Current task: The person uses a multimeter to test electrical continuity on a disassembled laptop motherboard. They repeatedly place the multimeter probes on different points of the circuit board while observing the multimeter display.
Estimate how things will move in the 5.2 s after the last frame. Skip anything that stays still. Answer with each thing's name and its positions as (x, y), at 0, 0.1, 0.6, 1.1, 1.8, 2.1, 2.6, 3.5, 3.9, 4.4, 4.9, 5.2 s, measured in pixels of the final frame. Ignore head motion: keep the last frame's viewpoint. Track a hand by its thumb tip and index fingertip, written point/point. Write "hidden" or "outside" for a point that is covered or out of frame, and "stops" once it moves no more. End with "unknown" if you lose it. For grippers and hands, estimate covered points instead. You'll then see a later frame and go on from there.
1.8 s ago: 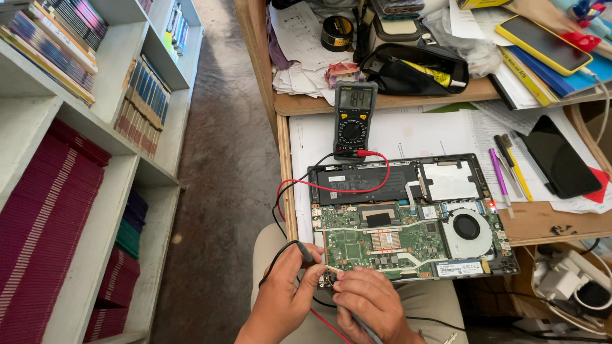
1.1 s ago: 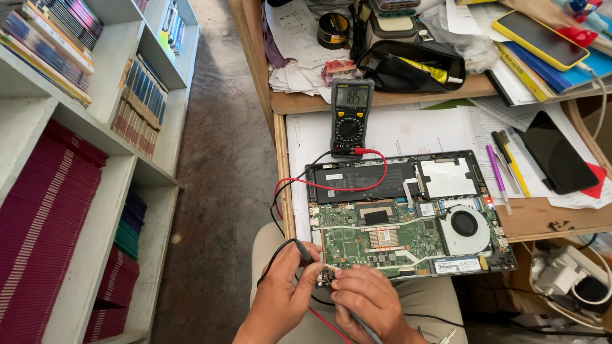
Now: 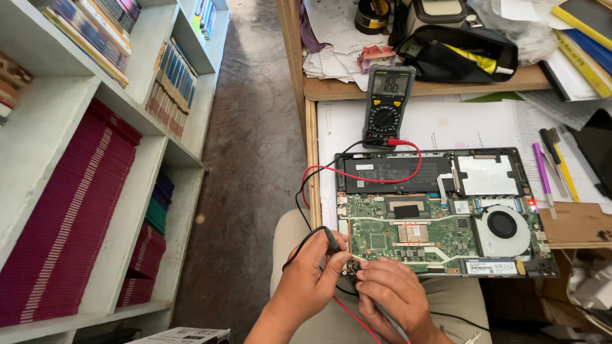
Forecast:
black multimeter probe: (332, 240) (332, 239) (332, 241) (332, 241) (332, 240) (332, 240) (328, 241) (329, 240) (328, 240) (329, 241) (312, 255) (302, 265)
left hand: (343, 253)/(343, 252) (343, 253)/(343, 252) (344, 253)/(343, 252) (343, 253)/(343, 252) (343, 252)/(343, 252) (344, 253)/(343, 253) (343, 254)/(345, 251) (342, 253)/(343, 249) (341, 254)/(342, 251) (342, 255)/(343, 251) (333, 261)/(334, 258) (315, 265)/(324, 264)
right hand: (365, 289)/(360, 289) (365, 289)/(360, 289) (365, 288)/(359, 288) (363, 290)/(357, 289) (365, 289)/(358, 289) (362, 293)/(357, 288) (370, 293)/(362, 287) (365, 292)/(360, 291) (374, 313)/(366, 305) (374, 311)/(363, 303) (376, 309)/(367, 303) (378, 309)/(369, 304)

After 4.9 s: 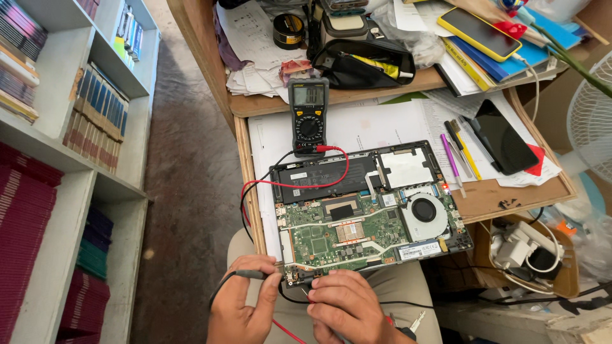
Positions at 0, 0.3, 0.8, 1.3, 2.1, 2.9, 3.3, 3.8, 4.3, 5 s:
black multimeter probe: (251, 274) (243, 287) (249, 298) (258, 289) (259, 283) (261, 285) (263, 288) (264, 287) (265, 287) (241, 281)
red multimeter probe: (332, 330) (332, 329) (337, 314) (336, 304) (337, 317) (331, 336) (336, 334) (332, 341) (322, 333) (327, 316)
left hand: (272, 276)/(274, 273) (257, 284)/(266, 280) (268, 293)/(269, 288) (278, 284)/(280, 278) (279, 282)/(281, 280) (280, 281)/(282, 277) (279, 282)/(280, 273) (279, 282)/(280, 274) (278, 281)/(280, 272) (268, 284)/(262, 266)
right hand: (317, 315)/(310, 311) (318, 316)/(312, 312) (312, 312)/(309, 307) (319, 296)/(312, 294) (317, 314)/(311, 313) (316, 337)/(299, 325) (323, 338)/(304, 320) (330, 335)/(304, 313) (321, 317)/(305, 314) (332, 313)/(307, 312)

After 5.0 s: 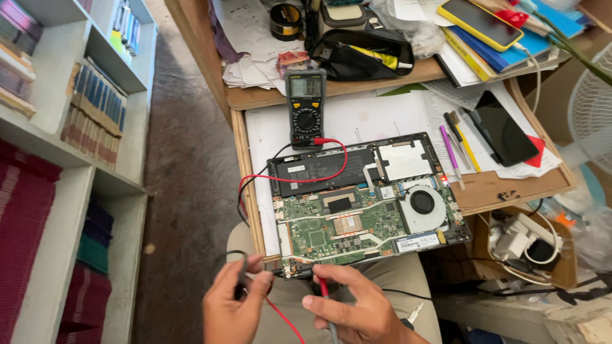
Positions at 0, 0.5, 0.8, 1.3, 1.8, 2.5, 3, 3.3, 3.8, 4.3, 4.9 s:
black multimeter probe: (242, 274) (230, 265) (248, 267) (255, 267) (258, 259) (261, 258) (259, 258) (257, 258) (254, 255) (261, 254) (268, 255)
red multimeter probe: (328, 308) (347, 308) (344, 303) (338, 307) (341, 303) (329, 302) (334, 303) stops
left hand: (269, 277)/(263, 258) (238, 271)/(246, 250) (260, 269)/(266, 256) (271, 268)/(276, 263) (273, 264)/(278, 257) (275, 266)/(279, 259) (275, 264)/(280, 257) (274, 264)/(280, 257) (268, 263)/(274, 258) (272, 264)/(280, 255) (275, 266)/(280, 263)
right hand: (333, 305)/(307, 304) (321, 306)/(310, 296) (325, 292)/(317, 284) (314, 298)/(312, 291) (318, 293)/(314, 291) (310, 294)/(305, 289) stops

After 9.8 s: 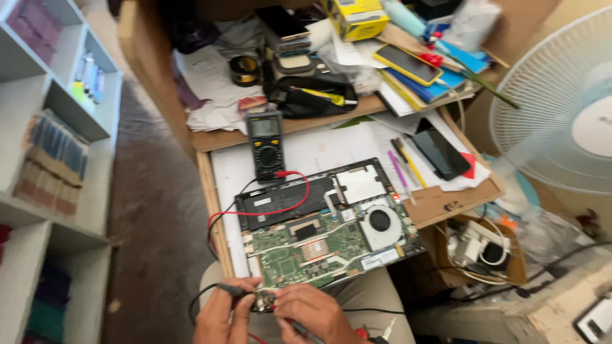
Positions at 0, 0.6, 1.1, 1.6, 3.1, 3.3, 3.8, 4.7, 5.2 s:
right hand: (281, 315)/(278, 317) (279, 313)/(277, 316) (280, 314)/(278, 317) (280, 314)/(277, 318) (280, 315)/(279, 316) (280, 314)/(278, 317) (278, 312)/(278, 316) (271, 321)/(270, 322) (273, 321)/(273, 321)

